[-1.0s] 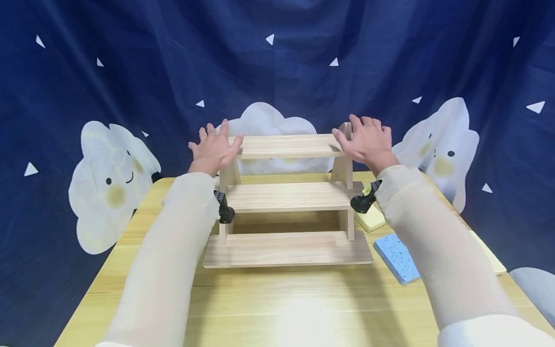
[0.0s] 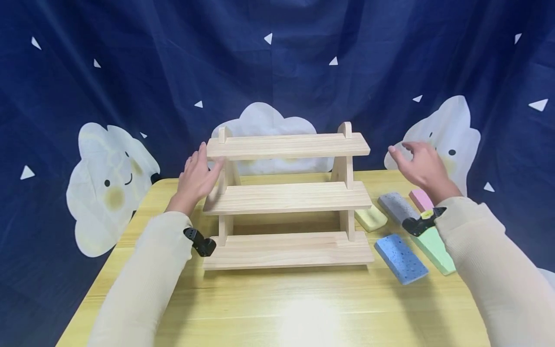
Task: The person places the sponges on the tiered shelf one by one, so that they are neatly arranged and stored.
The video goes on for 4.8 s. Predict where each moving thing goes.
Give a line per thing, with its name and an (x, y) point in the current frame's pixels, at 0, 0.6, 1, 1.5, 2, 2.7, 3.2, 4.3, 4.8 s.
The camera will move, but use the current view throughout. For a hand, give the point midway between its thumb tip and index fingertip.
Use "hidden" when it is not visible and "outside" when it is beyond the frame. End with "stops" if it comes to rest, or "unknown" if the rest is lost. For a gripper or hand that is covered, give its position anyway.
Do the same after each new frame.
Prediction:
yellow sponge: (370, 217) (370, 217) (370, 217) (373, 215) (372, 215) (372, 215) (376, 210) (404, 182) (375, 177)
left hand: (209, 148) (202, 169) (201, 185) (209, 193) (210, 197) stops
right hand: (399, 145) (397, 190) (382, 210) (378, 218) (372, 222) (375, 226) (381, 217) (418, 189) (387, 181)

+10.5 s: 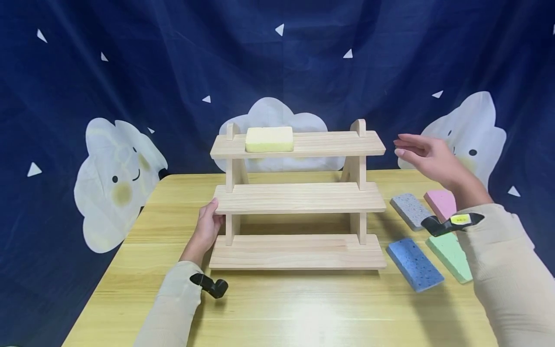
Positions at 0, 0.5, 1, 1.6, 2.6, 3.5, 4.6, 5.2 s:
blue sponge: (415, 264) (415, 264) (415, 264) (415, 264) (414, 263) (414, 263) (425, 240) (401, 223)
right hand: (397, 143) (411, 168) (414, 205) (417, 235) (420, 262) (419, 263) (429, 240) (403, 222)

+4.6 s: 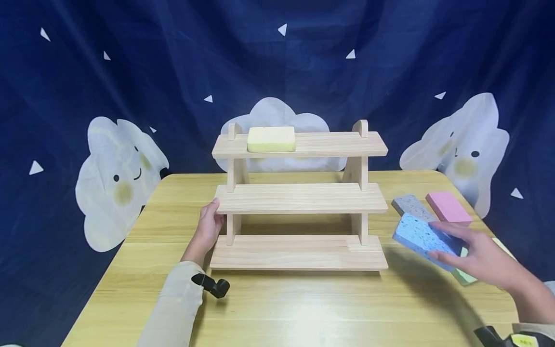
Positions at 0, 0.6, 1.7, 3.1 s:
blue sponge: (428, 242) (404, 224) (357, 162) (328, 139)
right hand: (431, 241) (405, 223) (357, 158) (327, 135)

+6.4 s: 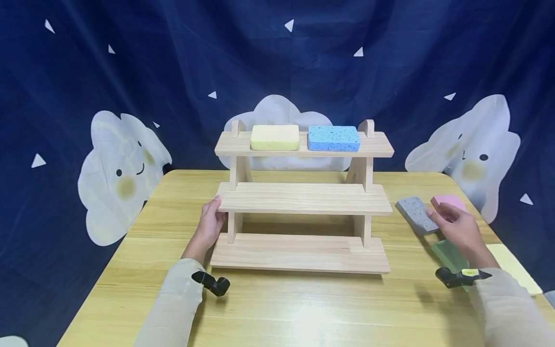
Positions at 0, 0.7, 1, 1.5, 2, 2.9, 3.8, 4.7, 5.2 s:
gray sponge: (417, 215) (417, 215) (417, 214) (416, 213) (417, 214) (420, 208) (416, 197) (374, 193) (334, 192)
right hand: (435, 209) (428, 219) (427, 220) (426, 221) (427, 221) (429, 210) (428, 203) (386, 198) (346, 194)

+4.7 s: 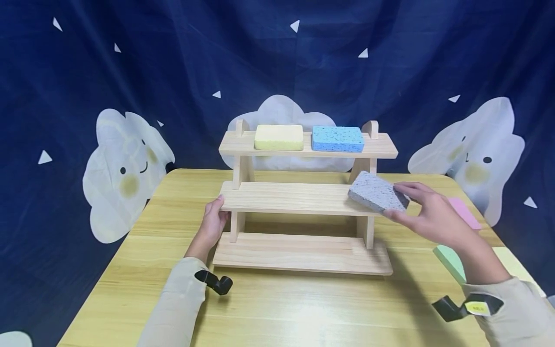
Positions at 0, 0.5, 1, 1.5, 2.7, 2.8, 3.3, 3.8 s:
gray sponge: (378, 194) (338, 192) (305, 191) (283, 191) (274, 192) stops
right hand: (390, 199) (350, 195) (314, 191) (292, 189) (281, 192) (282, 191) (295, 189) (315, 191)

